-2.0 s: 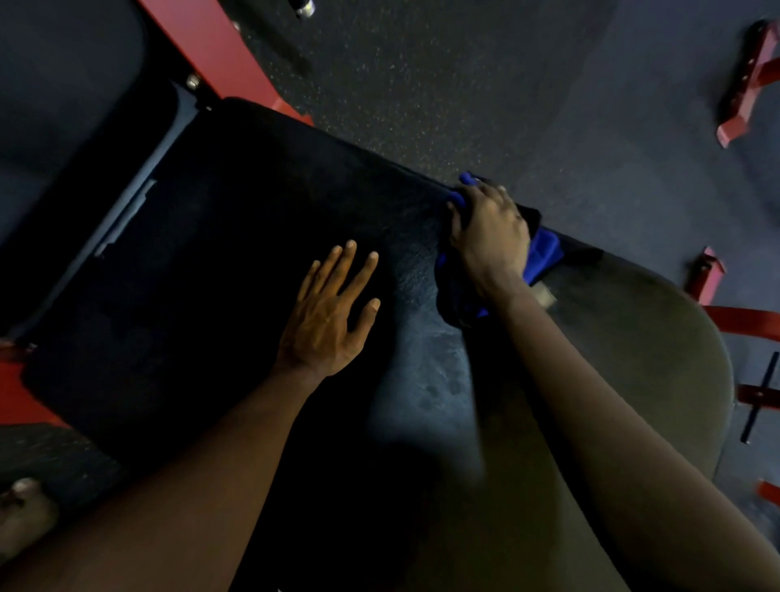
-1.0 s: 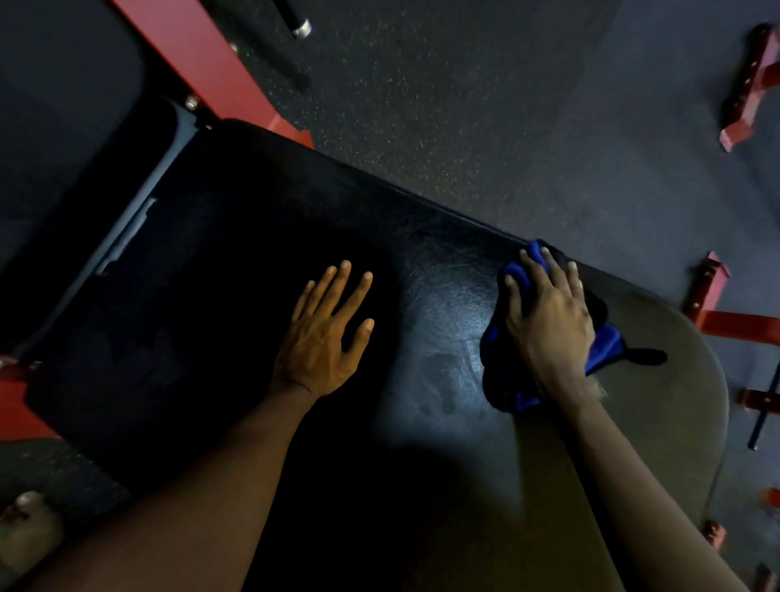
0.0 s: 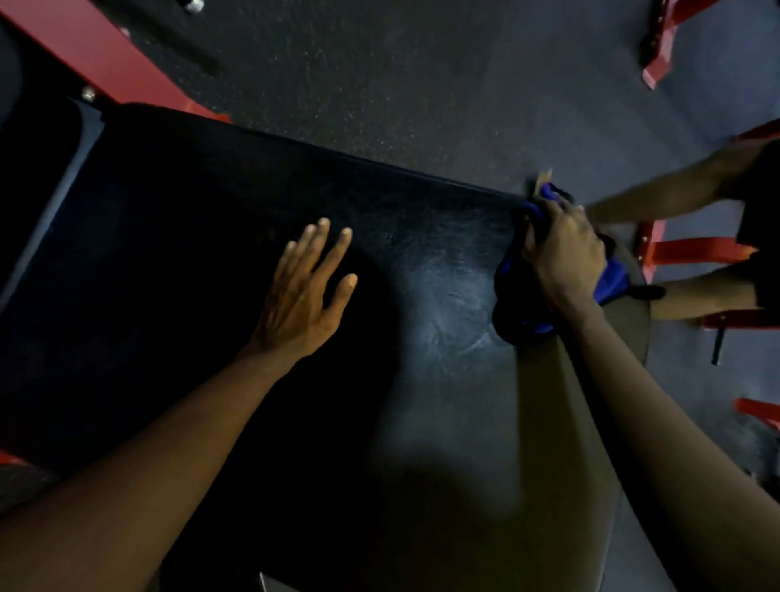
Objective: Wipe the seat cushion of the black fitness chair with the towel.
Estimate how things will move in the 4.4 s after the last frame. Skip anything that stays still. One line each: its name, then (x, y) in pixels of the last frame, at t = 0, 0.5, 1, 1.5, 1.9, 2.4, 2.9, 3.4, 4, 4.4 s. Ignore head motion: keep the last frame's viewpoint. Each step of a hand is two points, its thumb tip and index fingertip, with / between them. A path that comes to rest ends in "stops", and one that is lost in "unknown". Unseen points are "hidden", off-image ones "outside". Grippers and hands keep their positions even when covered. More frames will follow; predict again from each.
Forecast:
blue and black towel: (558, 269) (560, 285) (581, 288) (475, 229) (471, 232) (360, 282) (311, 316) (228, 292) (157, 295) (161, 282)
left hand: (347, 275)/(340, 231) (362, 275)/(360, 234) (361, 276)/(359, 233) (363, 277)/(360, 233) (295, 270)/(288, 233) (206, 290)/(194, 248) (101, 301)/(76, 272) (70, 336)/(45, 304) (71, 337)/(46, 305) (69, 338)/(37, 307)
right hand: (526, 216)/(537, 201) (530, 235)/(539, 211) (560, 244)/(567, 221) (441, 187)/(448, 175) (426, 183)/(436, 174) (301, 267)/(298, 246) (244, 303)/(239, 280) (157, 288)/(157, 262) (94, 304)/(81, 276) (97, 288)/(87, 257)

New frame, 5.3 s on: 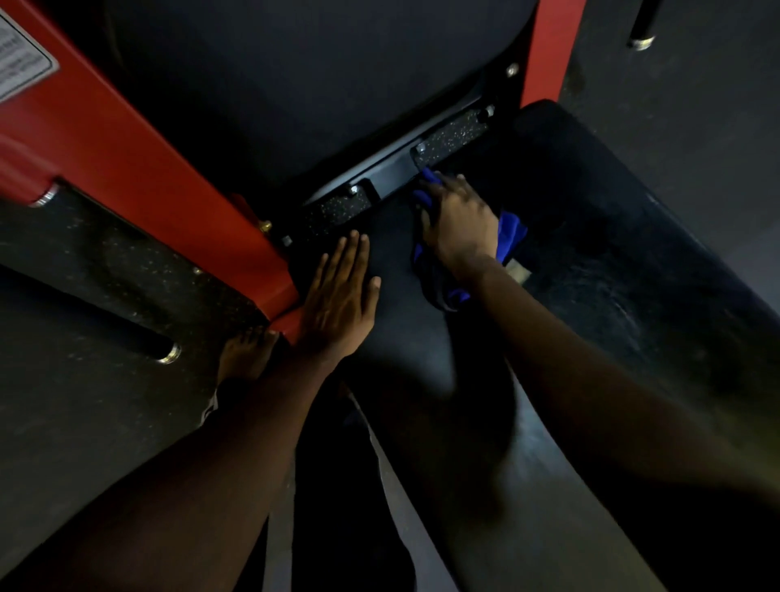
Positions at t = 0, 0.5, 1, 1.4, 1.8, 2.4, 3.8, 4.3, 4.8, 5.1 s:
blue and black towel: (464, 242) (482, 251) (563, 326) (547, 381) (558, 432) (618, 404) outside outside outside outside
left hand: (371, 277)/(359, 240) (367, 275)/(361, 237) (369, 275)/(361, 237) (413, 288)/(405, 246) (475, 316)/(469, 275) (478, 315)/(470, 274) (639, 401)/(635, 355) (687, 437)/(670, 384) (697, 437)/(674, 382) (725, 452)/(673, 382)
right hand: (420, 209)/(424, 184) (442, 213)/(447, 188) (522, 292)/(533, 262) (518, 338)/(520, 302) (519, 397)/(520, 355) (593, 357)/(595, 321) outside outside outside outside

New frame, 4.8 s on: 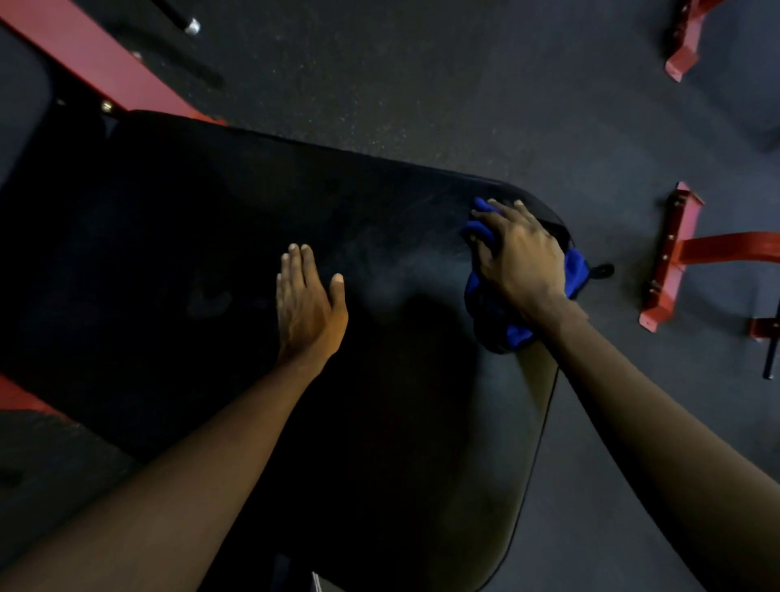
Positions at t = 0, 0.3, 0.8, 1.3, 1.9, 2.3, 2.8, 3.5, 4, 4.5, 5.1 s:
blue and black towel: (522, 276) (505, 238) (492, 239) (497, 229) (469, 217) (436, 198) (459, 209) (456, 183) (545, 201) (578, 213) (500, 185)
left hand: (334, 276)/(300, 248) (349, 272)/(300, 248) (362, 267)/(301, 250) (357, 268)/(297, 251) (361, 265)/(299, 250) (365, 262)/(304, 249) (377, 240)/(325, 244) (415, 234)/(377, 235) (427, 219)/(388, 234) (428, 212)/(385, 232) (426, 206)/(386, 217)
right hand: (475, 233)/(476, 211) (454, 203)/(456, 183) (438, 214)/(433, 195) (439, 221)/(424, 212) (414, 215)/(399, 211) (384, 198)/(370, 196) (412, 215)/(394, 212) (420, 187)/(402, 187) (507, 189)/(485, 189) (545, 204)/(524, 205) (467, 170)/(442, 172)

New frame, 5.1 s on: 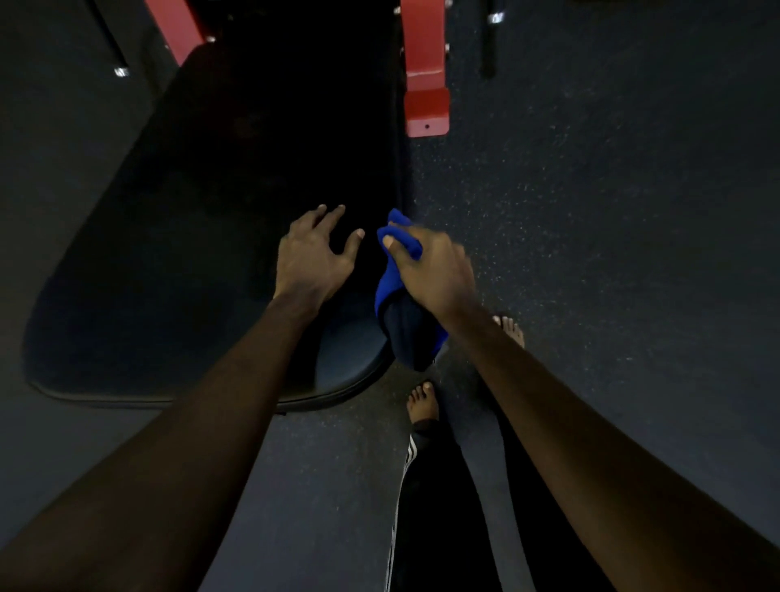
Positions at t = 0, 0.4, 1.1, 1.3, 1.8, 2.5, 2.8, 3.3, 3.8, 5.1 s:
blue and black towel: (411, 293) (411, 249) (408, 228) (407, 256) (404, 207) (403, 183) (405, 169) (406, 173) (403, 164) (405, 118)
left hand: (358, 231)/(337, 203) (364, 228)/(342, 201) (364, 229)/(342, 197) (364, 229)/(341, 198) (366, 178)/(347, 149) (369, 171)/(352, 150) (368, 176)/(351, 149) (369, 175)/(350, 148) (360, 152)/(342, 130) (338, 98)/(322, 83)
right hand: (388, 239)/(390, 225) (392, 197)/(396, 184) (401, 175)/(408, 165) (402, 197)/(409, 185) (399, 157)/(405, 147) (397, 139)/(403, 128) (397, 123)/(402, 113) (395, 124)/(399, 111) (390, 122)/(395, 113) (371, 88)/(370, 77)

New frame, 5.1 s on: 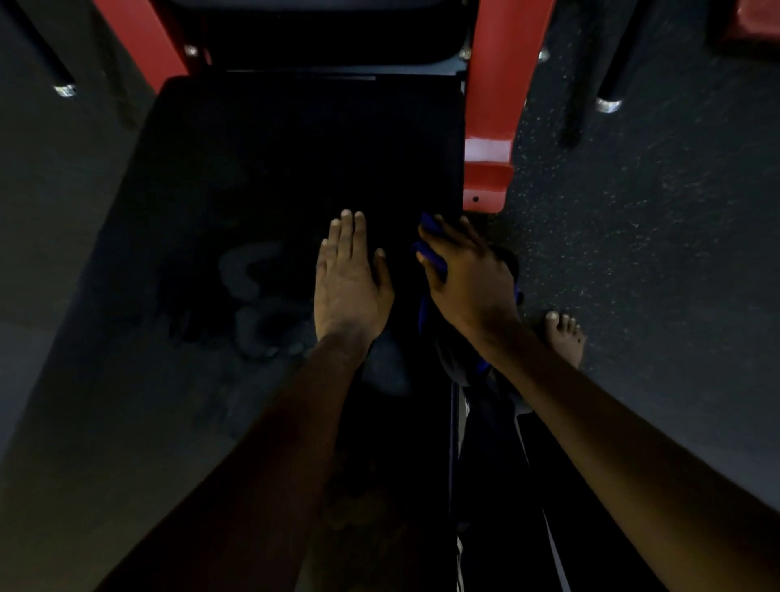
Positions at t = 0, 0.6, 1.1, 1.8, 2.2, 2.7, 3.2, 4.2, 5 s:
blue and black towel: (464, 299) (453, 254) (457, 231) (454, 234) (453, 169) (464, 170) (465, 161) (445, 159) (427, 100)
left hand: (373, 251)/(351, 215) (373, 250)/(352, 214) (380, 248)/(354, 215) (412, 221)/(387, 184) (412, 220)/(390, 183) (412, 219)/(388, 184) (411, 220)/(387, 184) (410, 220)/(385, 187) (353, 221)/(329, 190)
right hand: (422, 247)/(420, 219) (405, 207)/(403, 182) (442, 181)/(445, 157) (456, 173)/(464, 152) (457, 110)/(463, 91) (429, 122)/(424, 106) (426, 115)/(422, 99) (430, 112)/(470, 86) (413, 67)/(403, 38)

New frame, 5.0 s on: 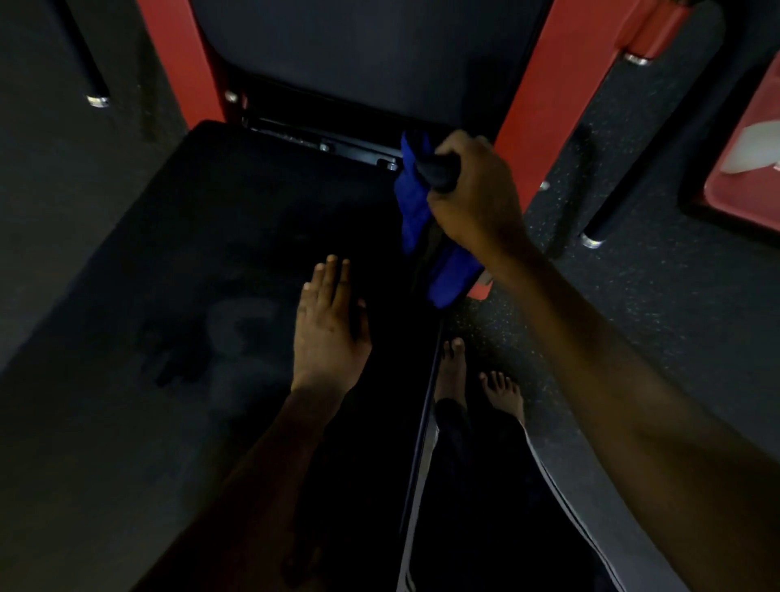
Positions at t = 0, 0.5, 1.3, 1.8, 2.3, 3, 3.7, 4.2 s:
blue and black towel: (439, 222) (397, 268) (377, 324) (369, 372) (318, 433) (297, 326) (299, 239) (336, 245)
left hand: (350, 304)/(333, 268) (303, 327)/(287, 291) (266, 353)/(254, 313) (262, 359)/(251, 313) (220, 384)/(201, 342) (216, 381)/(198, 339) stops
right hand: (433, 194)/(429, 169) (356, 279)/(381, 227) (337, 338)/(347, 280) (328, 359)/(344, 304) (280, 445)/(285, 376) (255, 331)/(259, 277) (255, 244)/(292, 208) (293, 250)/(331, 214)

